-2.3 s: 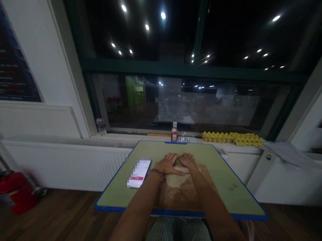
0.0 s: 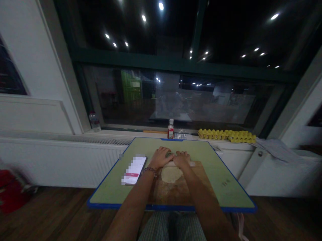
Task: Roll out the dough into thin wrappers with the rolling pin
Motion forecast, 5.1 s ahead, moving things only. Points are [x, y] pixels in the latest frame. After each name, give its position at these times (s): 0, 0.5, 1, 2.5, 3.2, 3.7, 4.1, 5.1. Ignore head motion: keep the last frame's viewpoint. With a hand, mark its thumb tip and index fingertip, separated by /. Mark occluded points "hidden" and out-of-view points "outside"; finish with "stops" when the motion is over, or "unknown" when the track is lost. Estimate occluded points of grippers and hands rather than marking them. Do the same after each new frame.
wooden rolling pin: [173, 164] [173, 163] [173, 162] [172, 162] [172, 163] [172, 166] [172, 167] [173, 171]
left hand: [174, 155]/[171, 154] [171, 154]/[169, 153] [166, 150]/[163, 151] [166, 151]/[164, 154] [167, 154]/[163, 153] [167, 158]/[165, 158] [166, 161]/[166, 162] [167, 166]/[169, 162]

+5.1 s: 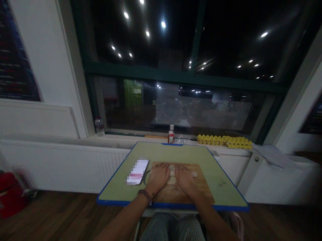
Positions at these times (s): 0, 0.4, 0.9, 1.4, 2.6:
wooden rolling pin: [174, 173] [174, 176] [173, 178] [173, 180] [173, 183]
left hand: [168, 168]/[170, 165] [168, 172]/[170, 168] [168, 176]/[171, 171] [164, 186]/[171, 174] [164, 190]/[172, 178]
right hand: [178, 171]/[175, 167] [178, 174]/[174, 167] [179, 179]/[173, 170] [179, 184]/[173, 174] [177, 189]/[174, 177]

